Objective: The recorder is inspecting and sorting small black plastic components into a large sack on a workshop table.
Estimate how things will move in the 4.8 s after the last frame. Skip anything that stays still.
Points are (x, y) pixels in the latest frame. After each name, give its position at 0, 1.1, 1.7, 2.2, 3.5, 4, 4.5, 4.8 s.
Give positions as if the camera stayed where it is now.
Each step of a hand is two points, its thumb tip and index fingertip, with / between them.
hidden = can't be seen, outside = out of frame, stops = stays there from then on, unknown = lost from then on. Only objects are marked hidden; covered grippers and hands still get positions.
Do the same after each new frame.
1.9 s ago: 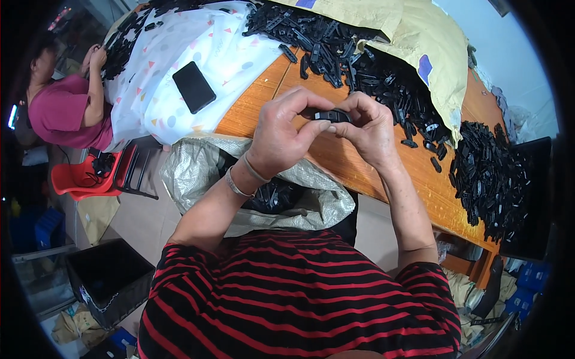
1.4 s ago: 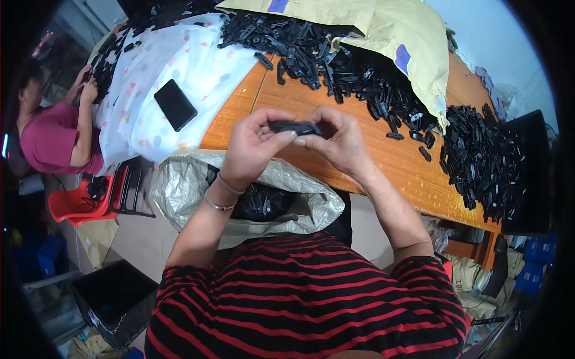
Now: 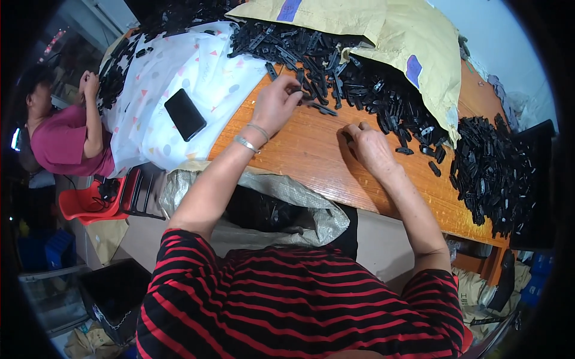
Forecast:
long black plastic part: (297, 91) (301, 140) (292, 127) (289, 135) hidden hidden hidden hidden
short black plastic part: (349, 136) (314, 135) (303, 131) (297, 137) hidden hidden hidden hidden
long black plastic part: (323, 109) (323, 109) (323, 109) (323, 109) (337, 129) (318, 127) stops
short black plastic part: hidden hidden hidden hidden (360, 129) (328, 126) (337, 122) (324, 130)
left hand: (301, 95)/(299, 88) (301, 142)/(304, 126) (299, 136)/(299, 117) (294, 143)/(293, 126) (331, 129)/(328, 123) (319, 125)/(322, 115) (318, 132)/(320, 116) (314, 131)/(315, 116)
right hand: (351, 139)/(347, 128) (318, 143)/(314, 128) (310, 139)/(308, 127) (297, 150)/(304, 126) (364, 133)/(362, 121) (338, 130)/(335, 121) (331, 134)/(335, 122) (321, 136)/(327, 126)

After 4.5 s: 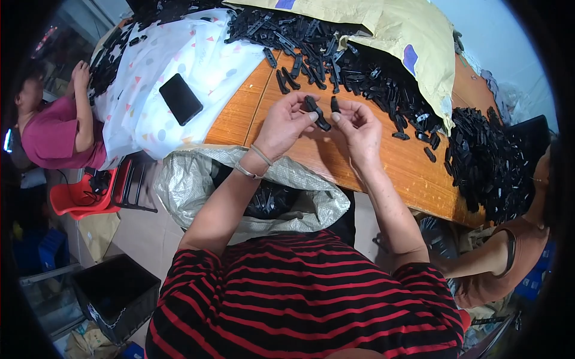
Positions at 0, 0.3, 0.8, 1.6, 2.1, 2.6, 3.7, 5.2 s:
long black plastic part: (317, 113) (315, 110) (305, 110) hidden hidden hidden hidden hidden
short black plastic part: (335, 106) (323, 113) (308, 114) hidden hidden hidden hidden hidden
long black plastic part: (281, 82) (281, 82) (281, 82) (281, 82) (281, 82) (281, 82) (282, 86) (277, 107)
short black plastic part: hidden hidden hidden hidden hidden hidden (331, 111) (284, 109)
bunch of short black plastic parts: (420, 124) (420, 124) (420, 124) (425, 126) (384, 115) (352, 106) (360, 105) (360, 105)
left hand: (317, 114)/(319, 100) (313, 114)/(314, 99) (314, 119)/(311, 99) (248, 187)/(248, 185) (244, 186)/(241, 172) (274, 116)/(278, 111) (283, 97)/(278, 88) (290, 116)/(282, 89)
right hand: (329, 117)/(333, 106) (320, 119)/(326, 109) (310, 121)/(319, 111) (427, 131)/(435, 128) (394, 114)/(408, 108) (364, 98)/(375, 87) (331, 120)/(337, 107) (290, 119)/(293, 107)

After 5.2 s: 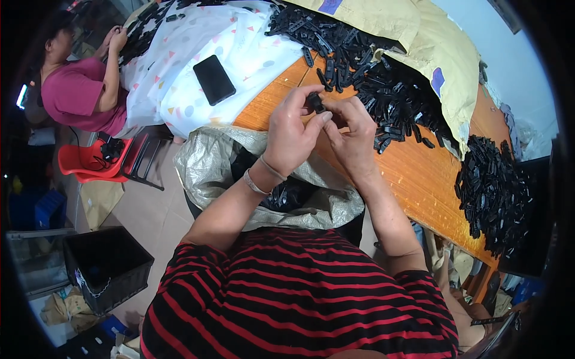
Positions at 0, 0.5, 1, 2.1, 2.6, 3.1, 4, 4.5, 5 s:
long black plastic part: (314, 102) (297, 124) hidden hidden hidden hidden hidden hidden hidden
short black plastic part: (319, 106) (301, 127) hidden hidden hidden hidden hidden hidden hidden
long black plastic part: (323, 80) (323, 80) (323, 80) (329, 102) (329, 110) (323, 104) (305, 118) hidden hidden
short black plastic part: hidden (349, 116) (344, 116) (340, 101) (342, 105) (335, 106) (314, 120) hidden hidden
short black plastic part: hidden hidden hidden hidden hidden hidden hidden (356, 102) (339, 112)
left hand: (324, 114)/(320, 87) (307, 131)/(305, 121) (304, 109)/(303, 102) (327, 108)/(326, 89) (328, 115)/(331, 101) (325, 111)/(326, 98) (316, 126)/(313, 116) (282, 123)/(283, 116) (303, 58)/(307, 57)
right hand: (323, 117)/(328, 106) (299, 136)/(309, 127) (340, 124)/(342, 113) (339, 108)/(343, 101) (340, 111)/(345, 103) (337, 114)/(339, 105) (310, 133)/(318, 122) (359, 116)/(355, 109) (347, 122)/(346, 117)

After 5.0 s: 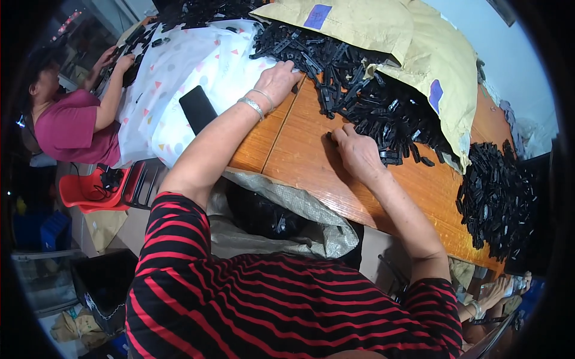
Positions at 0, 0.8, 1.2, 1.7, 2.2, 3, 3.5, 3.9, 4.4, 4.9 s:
long black plastic part: (296, 79) (307, 129) (304, 132) (304, 147) (279, 187) hidden hidden hidden hidden hidden
short black plastic part: (332, 136) (321, 127) (318, 132) (311, 142) (277, 187) hidden hidden hidden hidden hidden
long black plastic part: hidden hidden hidden hidden hidden (322, 102) (314, 130) (316, 140) (306, 129) (311, 140)
short black plastic part: hidden hidden hidden hidden hidden (355, 144) (324, 128) (323, 127) (319, 131) (314, 140)
left hand: (291, 80)/(297, 78) (309, 132)/(311, 114) (312, 140)/(311, 119) (313, 152)/(312, 134) (281, 172)/(279, 170) (317, 104)/(320, 98) (321, 140)/(315, 122) (315, 141)/(314, 123) (311, 138)/(309, 118) (313, 149)/(314, 133)
right hand: (341, 147)/(340, 141) (324, 134)/(326, 124) (319, 140)/(324, 131) (306, 151)/(317, 130) (295, 181)/(301, 166) (357, 150)/(356, 139) (322, 137)/(327, 129) (324, 133)/(326, 124) (321, 140)/(325, 132) (311, 150)/(319, 133)

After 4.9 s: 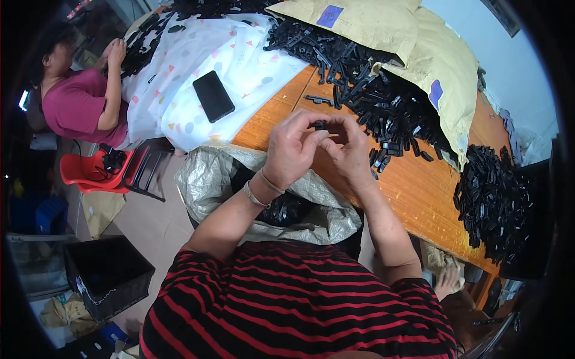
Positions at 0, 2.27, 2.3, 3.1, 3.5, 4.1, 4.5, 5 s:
long black plastic part: (319, 101) (310, 115) (309, 115) (306, 123) hidden hidden hidden hidden
short black plastic part: hidden (322, 117) (321, 117) (313, 125) hidden hidden hidden hidden
long black plastic part: hidden hidden hidden hidden hidden (335, 92) (333, 107) (328, 126)
short black plastic part: hidden hidden hidden hidden hidden (348, 138) (347, 131) (340, 126)
left hand: (321, 133)/(323, 118) (313, 122)/(315, 107) (313, 122)/(314, 107) (308, 131)/(308, 105) (266, 164)/(271, 153) (335, 98)/(326, 96) (326, 112)/(321, 108) (328, 126)/(331, 111)
right hand: (318, 136)/(326, 120) (325, 123)/(328, 113) (325, 123)/(328, 112) (305, 133)/(319, 117) (321, 177)/(327, 161) (350, 144)/(355, 138) (349, 137)/(353, 126) (338, 131)/(339, 119)

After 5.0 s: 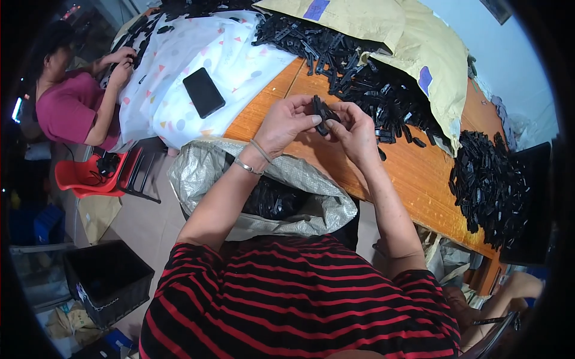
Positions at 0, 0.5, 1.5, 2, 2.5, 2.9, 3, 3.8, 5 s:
long black plastic part: (319, 115) (316, 105) (324, 119) (292, 133) hidden hidden hidden hidden hidden
short black plastic part: (331, 115) (326, 110) (326, 121) (295, 135) hidden hidden hidden hidden hidden
heap of long black plastic parts: (311, 45) (311, 45) (311, 45) (311, 45) (311, 45) (307, 44) (309, 45) (315, 51) (316, 80)
tan paper sack with purple label: (345, 17) (345, 17) (345, 17) (345, 17) (345, 17) (345, 17) (345, 17) (341, 5) outside
left hand: (318, 115)/(321, 101) (319, 116)/(321, 101) (327, 126)/(327, 103) (301, 139)/(302, 130) (303, 107)/(302, 100) (342, 80)/(343, 71) (334, 85)/(336, 78) (296, 27)/(287, 17) (290, 20)/(291, 11)
right hand: (329, 120)/(329, 108) (329, 118)/(329, 107) (324, 117)/(333, 100) (296, 143)/(305, 131) (319, 117)/(322, 109) (336, 110)/(336, 106) (335, 115)/(336, 109) (361, 30)/(369, 30) (350, 11)/outside

